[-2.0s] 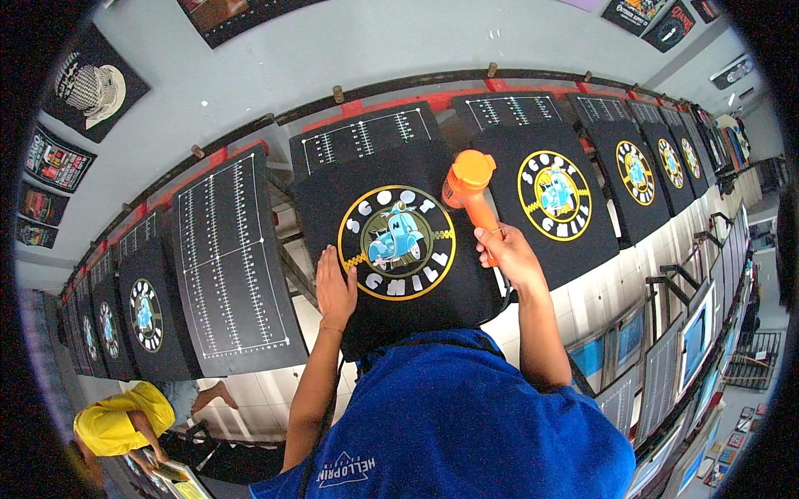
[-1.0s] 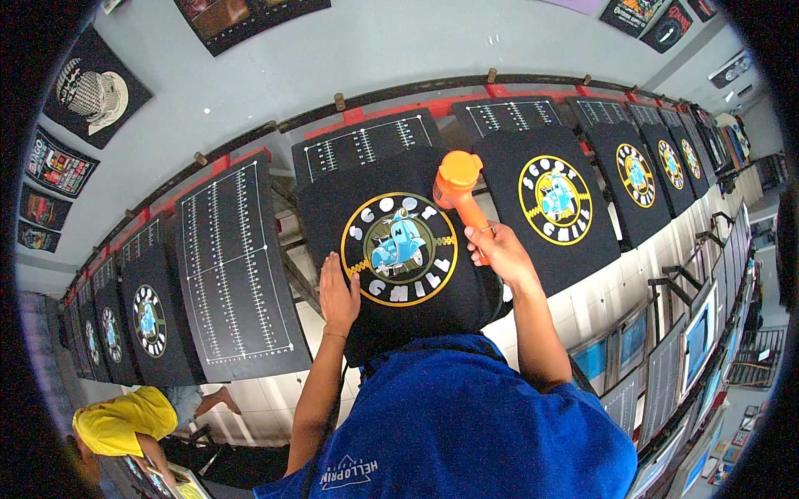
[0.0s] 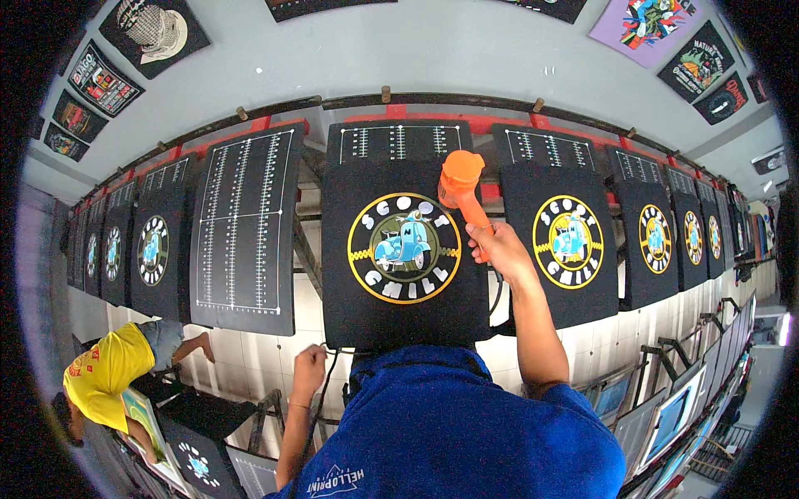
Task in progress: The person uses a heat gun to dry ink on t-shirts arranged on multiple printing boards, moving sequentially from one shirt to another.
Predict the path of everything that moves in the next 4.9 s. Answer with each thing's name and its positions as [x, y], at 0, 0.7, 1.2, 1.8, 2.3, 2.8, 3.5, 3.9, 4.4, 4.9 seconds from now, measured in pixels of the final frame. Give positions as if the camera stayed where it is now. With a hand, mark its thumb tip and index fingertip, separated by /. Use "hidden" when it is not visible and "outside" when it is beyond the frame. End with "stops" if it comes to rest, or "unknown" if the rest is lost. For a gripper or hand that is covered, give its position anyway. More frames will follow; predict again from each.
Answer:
orange heat gun: [463, 193] [448, 180] [441, 177] [430, 175] [405, 173] [419, 174] [458, 194] [475, 222] [475, 245] [468, 238]
left hand: [323, 346]/[323, 356] [550, 433]/[551, 432] [533, 438]/[535, 438] [511, 434]/[515, 436] outside outside [302, 309]/[306, 305] [293, 318]/[296, 315] [247, 321]/[231, 322] [252, 324]/[253, 332]
right hand: [471, 224]/[471, 234] [463, 204]/[467, 215] [455, 200]/[460, 210] [439, 198]/[445, 208] [419, 197]/[426, 208] [430, 200]/[435, 209] [467, 223]/[470, 235] [484, 254]/[484, 263] [487, 281]/[483, 287] [480, 276]/[479, 283]

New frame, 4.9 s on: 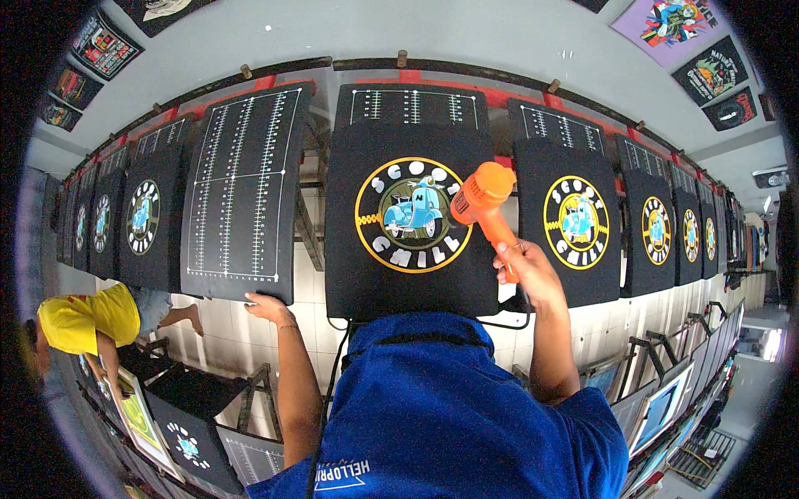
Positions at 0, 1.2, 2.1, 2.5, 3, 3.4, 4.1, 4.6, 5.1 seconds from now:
orange heat gun: [486, 206] [470, 205] [474, 188] [471, 187] [470, 175] [464, 170] [456, 165] [449, 161] [435, 161]
left hand: [245, 295]/[246, 303] [245, 295]/[252, 296] [246, 295]/[252, 296] [246, 295]/[252, 297] [246, 296]/[254, 295] [246, 298]/[253, 291] [217, 308]/[226, 293] [212, 297]/[221, 280] [212, 297]/[221, 283]
right hand: [498, 245]/[494, 254] [488, 244]/[486, 251] [492, 224]/[490, 235] [489, 223]/[487, 233] [485, 206]/[482, 219] [478, 199]/[475, 213] [462, 194]/[461, 209] [453, 191]/[453, 204] [445, 191]/[444, 203]

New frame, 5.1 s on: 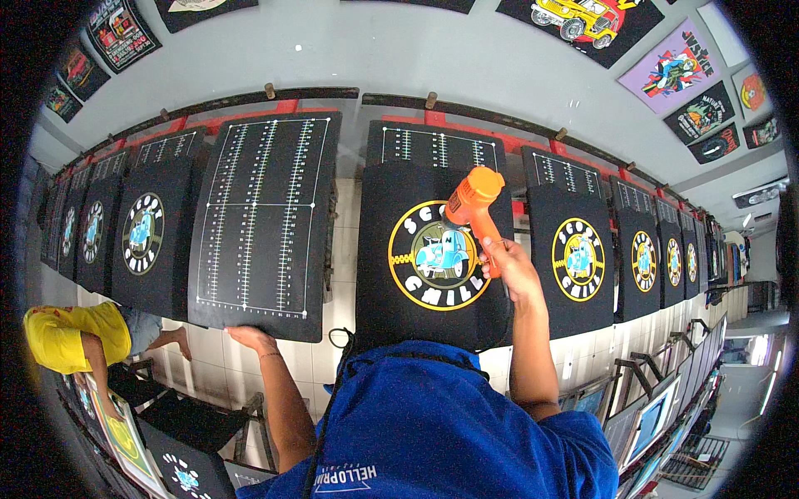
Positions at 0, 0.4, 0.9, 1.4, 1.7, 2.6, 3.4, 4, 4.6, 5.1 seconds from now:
orange heat gun: [477, 210] [470, 211] [461, 211] [470, 217] [468, 221] [455, 214] [441, 225] [436, 233] [447, 227] [465, 214]
left hand: [224, 327]/[231, 312] [225, 326]/[232, 311] [225, 326]/[233, 309] [225, 325]/[233, 311] [225, 325]/[233, 312] [225, 327]/[233, 316] [225, 325]/[233, 313] [225, 326]/[233, 317] [225, 326]/[233, 315] [244, 328]/[251, 321]
right hand: [487, 238]/[482, 247] [480, 239]/[477, 252] [470, 243]/[468, 253] [480, 248]/[477, 259] [482, 252]/[479, 262] [467, 245]/[465, 255] [460, 258]/[457, 266] [456, 267]/[454, 274] [462, 265]/[459, 268] [477, 247]/[474, 256]

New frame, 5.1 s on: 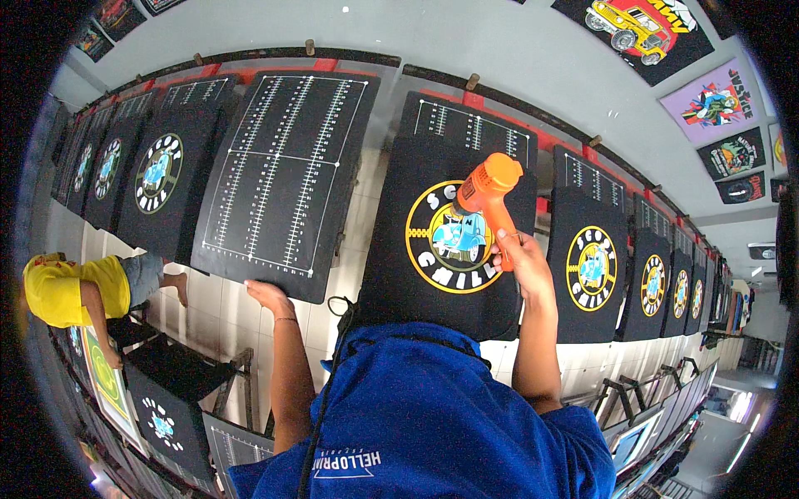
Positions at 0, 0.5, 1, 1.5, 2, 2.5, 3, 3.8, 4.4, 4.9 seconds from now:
orange heat gun: [492, 197] [461, 229] [463, 241] [465, 249] [473, 256] [481, 263] [494, 268] [510, 265] [523, 254] [508, 259]
left hand: [245, 280]/[253, 275] [263, 283]/[267, 281] stops
right hand: [499, 233]/[493, 242] [478, 265]/[473, 271] [480, 278]/[477, 283] [486, 285]/[482, 288] [492, 296]/[490, 298] [498, 304]/[496, 304] [508, 308]/[504, 306] [521, 304]/[516, 303] [530, 290]/[524, 294] [520, 296]/[512, 301]

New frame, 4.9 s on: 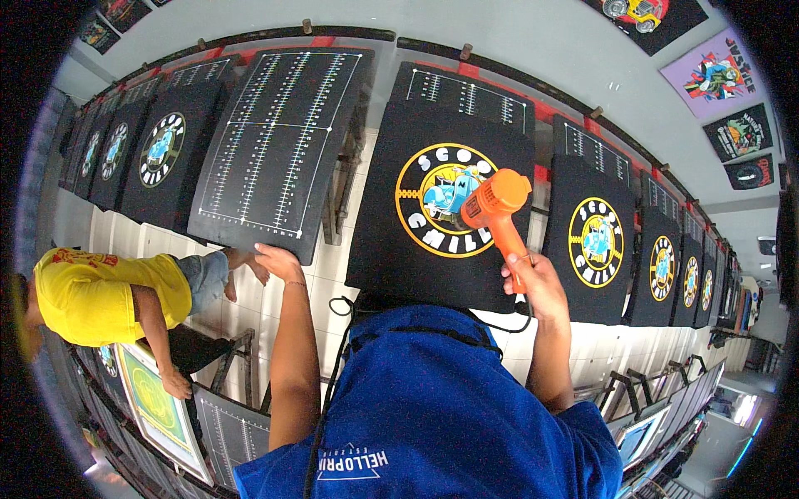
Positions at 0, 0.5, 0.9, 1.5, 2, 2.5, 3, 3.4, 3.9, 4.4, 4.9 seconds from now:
orange heat gun: [499, 215] [490, 211] [488, 206] [474, 204] [446, 240] [533, 216] [529, 206] [536, 214] [502, 248] [437, 224] [419, 190]
left hand: [254, 244]/[264, 250] [255, 244]/[265, 249] [255, 243]/[266, 248] [256, 243]/[265, 249] [255, 245]/[262, 250] [254, 245]/[260, 245] [231, 250]/[244, 240] [230, 244]/[240, 241] [231, 243]/[242, 237] [235, 242]/[245, 244] [238, 242]/[246, 246]
right hand: [513, 254]/[506, 261] [504, 249]/[497, 254] [500, 245]/[495, 252] [489, 244]/[483, 248] [469, 284]/[465, 284] [535, 251]/[527, 258] [532, 239]/[524, 250] [536, 247]/[529, 256] [509, 289]/[501, 294] [452, 268]/[450, 271] [436, 229]/[435, 240]

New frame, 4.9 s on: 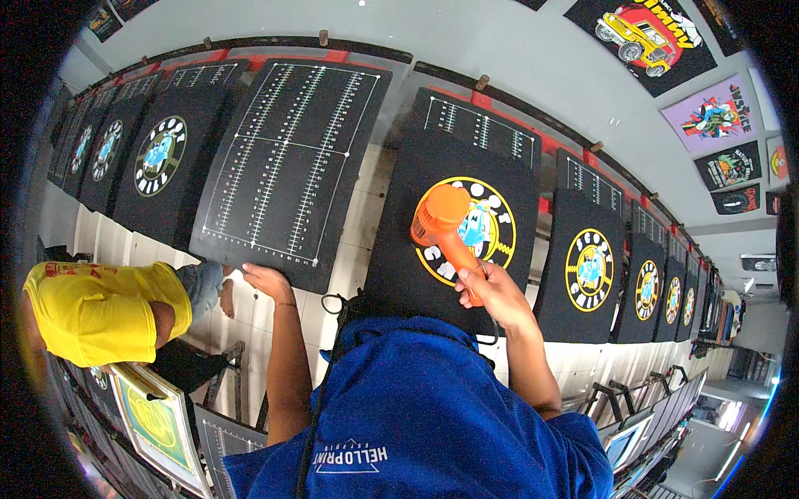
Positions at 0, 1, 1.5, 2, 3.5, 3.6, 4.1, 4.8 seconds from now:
orange heat gun: [446, 230] [478, 170] [505, 172] [523, 181] [545, 199] [548, 205] [559, 236] [537, 268]
left hand: [243, 265]/[250, 266] [244, 265]/[252, 267] [244, 265]/[251, 266] [242, 265]/[252, 265] [245, 312]/[252, 299] [245, 322]/[253, 306] unknown
right hand: [462, 269]/[458, 277] [485, 206]/[477, 211] [507, 203]/[499, 210] [524, 210]/[517, 217] [548, 229]/[539, 233] [552, 234]/[542, 239] [568, 266]/[555, 269] [553, 298]/[547, 303]

